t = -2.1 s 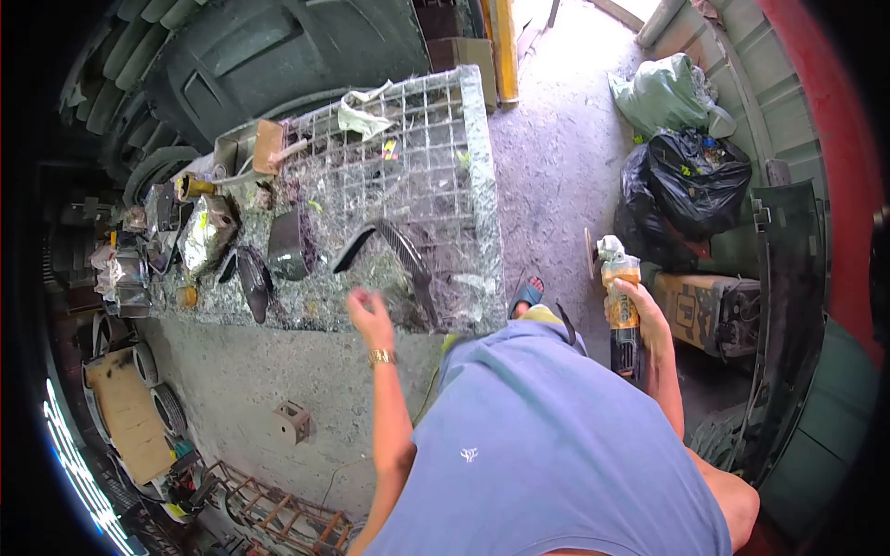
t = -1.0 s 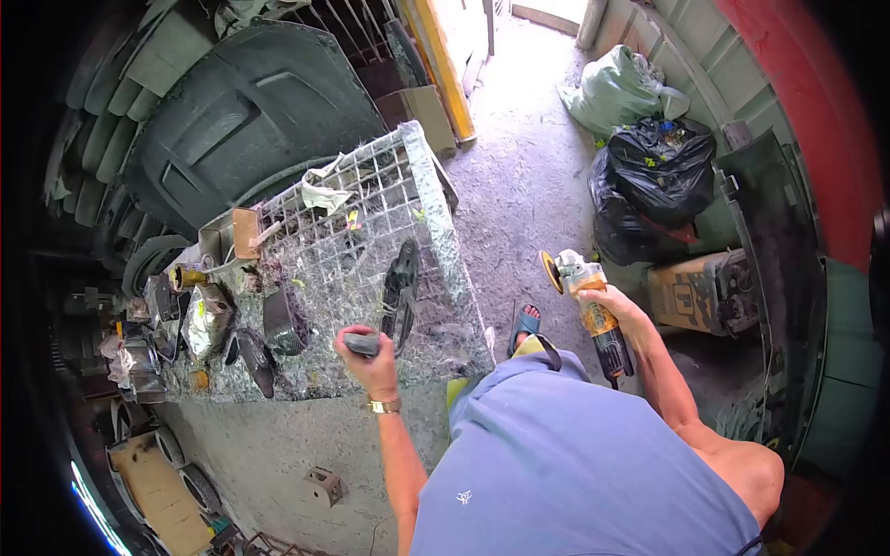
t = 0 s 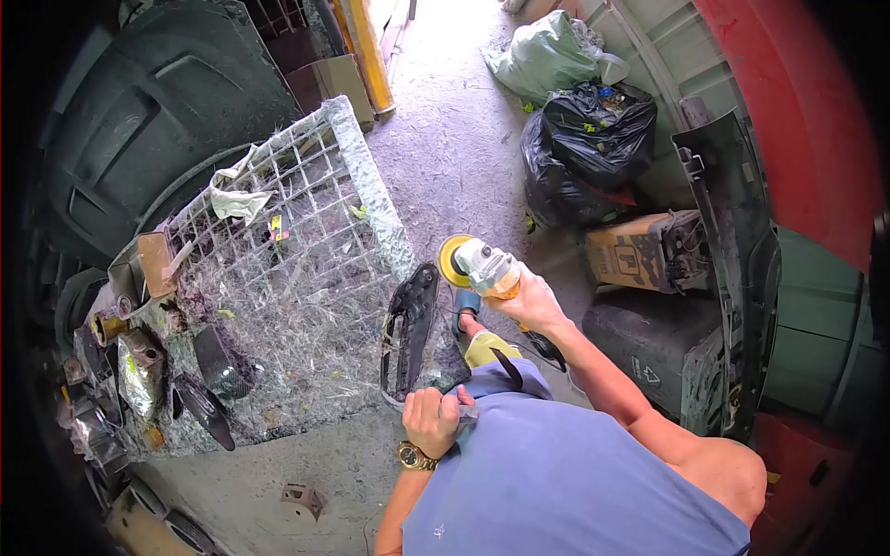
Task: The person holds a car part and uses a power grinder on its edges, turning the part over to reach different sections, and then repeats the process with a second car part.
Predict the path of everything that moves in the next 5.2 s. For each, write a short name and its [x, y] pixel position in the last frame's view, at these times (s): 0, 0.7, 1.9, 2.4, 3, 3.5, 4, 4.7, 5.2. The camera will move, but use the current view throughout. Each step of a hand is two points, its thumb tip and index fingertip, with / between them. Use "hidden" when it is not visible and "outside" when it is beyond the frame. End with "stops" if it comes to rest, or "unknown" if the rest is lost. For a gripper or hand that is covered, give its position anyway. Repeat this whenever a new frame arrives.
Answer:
curved black car part: [410, 334] [407, 334] [395, 330] [393, 327] [391, 305] [390, 299] [387, 294] stops
orange angle grinder with yellow disc: [499, 281] [507, 273] [497, 255] [482, 259] [501, 254] [500, 249] [486, 248] [476, 249] [477, 252]
left hand: [457, 390]/[450, 399] [448, 390]/[443, 395] [438, 398]/[421, 383] [425, 403]/[420, 383] [415, 386]/[393, 362] [407, 387]/[387, 366] [388, 369]/[381, 358] [389, 381]/[374, 361] [393, 382]/[386, 367]
right hand: [488, 300]/[504, 274] [491, 290]/[509, 264] [481, 275]/[495, 246] [473, 284]/[495, 252] [494, 275]/[515, 250] [491, 273]/[515, 247] [484, 271]/[504, 243] [474, 275]/[492, 242] [477, 276]/[493, 244]

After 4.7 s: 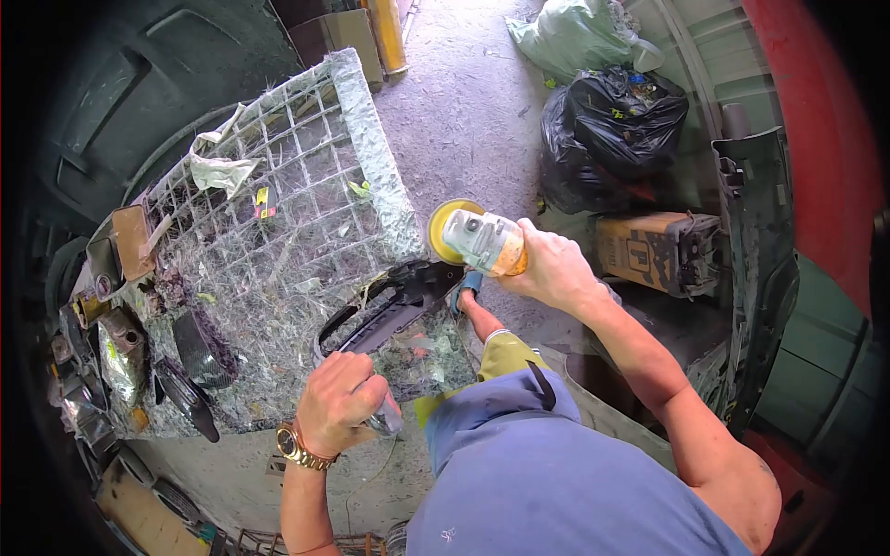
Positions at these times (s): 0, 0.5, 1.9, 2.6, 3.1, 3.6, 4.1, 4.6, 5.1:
curved black car part: [388, 307] [389, 308] [384, 304] [394, 305] [409, 313] stops
orange angle grinder with yellow disc: [501, 247] [502, 252] [496, 248] [542, 255] [527, 260] [527, 269] [531, 262] [524, 261] [518, 259]
left hand: [392, 408]/[377, 392] [397, 408]/[390, 399] [382, 406]/[363, 394] [362, 396]/[357, 378] [417, 421]/[406, 408] [421, 429]/[411, 415] [423, 430]/[415, 417] [426, 423]/[419, 408] [425, 422]/[418, 406]
right hand: [497, 279]/[520, 240] [500, 281]/[522, 243] [496, 278]/[517, 241] [539, 280]/[557, 249] [529, 286]/[547, 256] [521, 296]/[545, 266] [523, 291]/[547, 262] unknown

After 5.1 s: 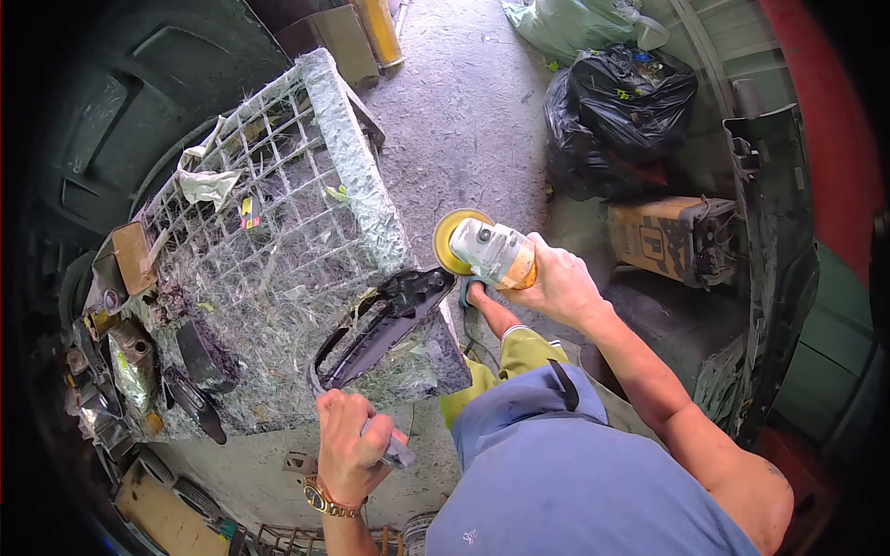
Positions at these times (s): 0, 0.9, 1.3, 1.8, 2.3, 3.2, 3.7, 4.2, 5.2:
orange angle grinder with yellow disc: [506, 259] [488, 262] [497, 257] [486, 265] [498, 260] [490, 259] [508, 265] [504, 264] [522, 286]
right hand: [504, 291]/[528, 257] [490, 293]/[511, 253] [498, 290]/[521, 251] [489, 298]/[511, 258] [499, 292]/[523, 252] [492, 290]/[514, 250] [503, 295]/[530, 260] [501, 295]/[526, 256] [516, 316]/[540, 287]

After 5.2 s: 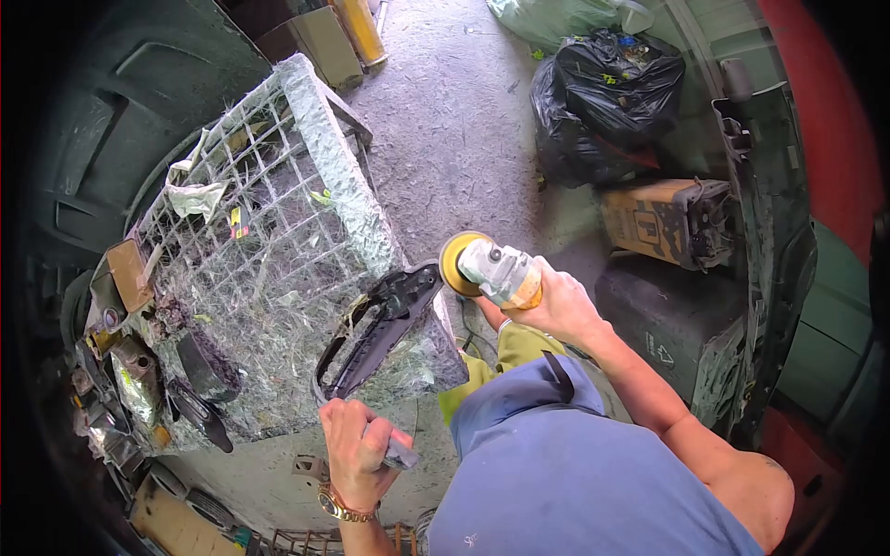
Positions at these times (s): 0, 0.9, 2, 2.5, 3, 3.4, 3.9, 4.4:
curved black car part: [373, 331] [370, 332] [349, 335] [333, 328] [324, 330] stops
orange angle grinder with yellow disc: [512, 279] [509, 272] [514, 251] [505, 257] [471, 268] [468, 267] [466, 266] [494, 252]
left hand: [406, 440]/[391, 426] [395, 431]/[388, 423] [342, 418]/[326, 399] [303, 394]/[290, 368] [302, 392]/[282, 358] [293, 392]/[281, 360] [297, 394]/[282, 361] [309, 404]/[299, 387]
right hand: [507, 310]/[530, 279] [503, 305]/[527, 269] [510, 287]/[526, 249] [499, 292]/[520, 254] [478, 299]/[485, 255] [473, 300]/[482, 257] [472, 296]/[481, 253] [488, 288]/[511, 250]

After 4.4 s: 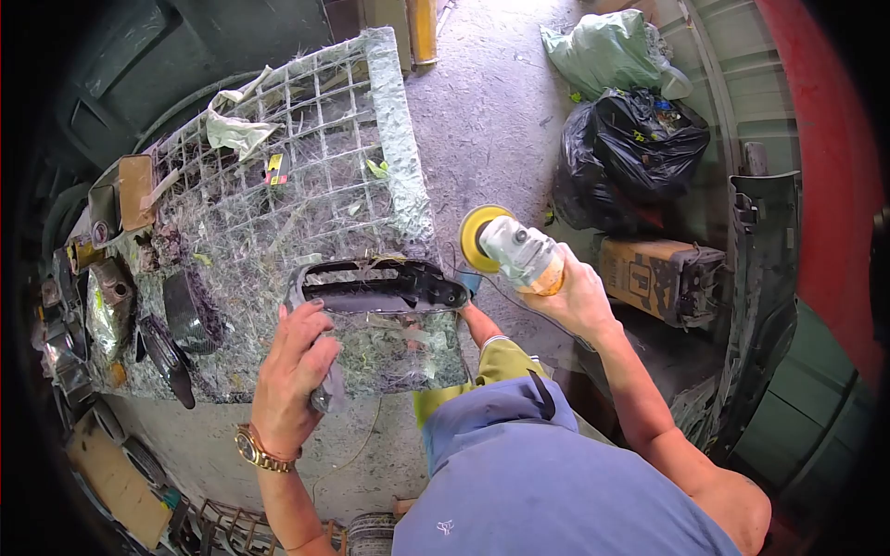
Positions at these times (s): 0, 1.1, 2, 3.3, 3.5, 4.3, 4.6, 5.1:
curved black car part: [366, 288] [370, 287] [365, 287] [367, 287] [369, 286] [403, 283] stops
orange angle grinder with yellow disc: [533, 261] [509, 275] [508, 264] [504, 274] [517, 273] [547, 292] [536, 289] [539, 292]
left hand: [328, 368]/[332, 346] [322, 362]/[335, 340] [326, 365]/[335, 333] [319, 363]/[332, 340] [315, 357]/[314, 323] [334, 343]/[348, 294] [333, 330]/[361, 284] unknown
right hand: [521, 292]/[546, 264] [507, 305]/[525, 272] [500, 299]/[524, 260] [503, 303]/[522, 270] [512, 303]/[531, 270] [541, 322]/[564, 292] [526, 323]/[554, 291] [537, 324]/[555, 287]

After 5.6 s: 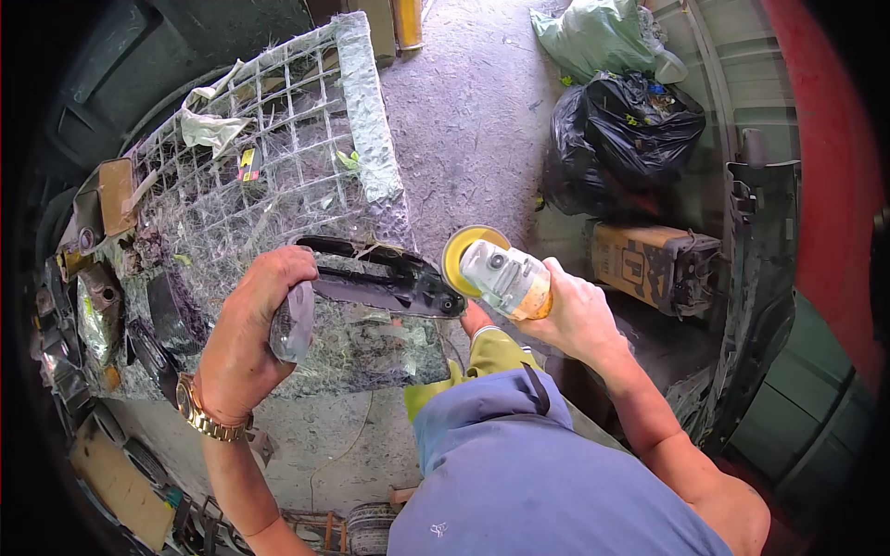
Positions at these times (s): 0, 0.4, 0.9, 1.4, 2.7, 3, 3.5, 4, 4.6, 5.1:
orange angle grinder with yellow disc: [519, 285] [517, 286] [516, 274] [509, 265] [517, 273] [512, 272] [524, 277] [516, 291] stops
left hand: [290, 322]/[313, 271] [305, 319]/[313, 271] [308, 313]/[314, 273] [300, 330]/[320, 271] [299, 329]/[315, 269] [300, 331]/[316, 271] [295, 329]/[311, 274] [301, 338]/[317, 279] [305, 341]/[322, 282] [315, 347]/[329, 290]
right hand: [518, 319]/[542, 278] [521, 322]/[540, 277] [515, 309]/[534, 268] [506, 301]/[528, 261] [515, 309]/[535, 271] [510, 307]/[529, 267] [518, 312]/[545, 276] [518, 325]/[538, 286] [530, 329]/[549, 287] [527, 326]/[549, 285]

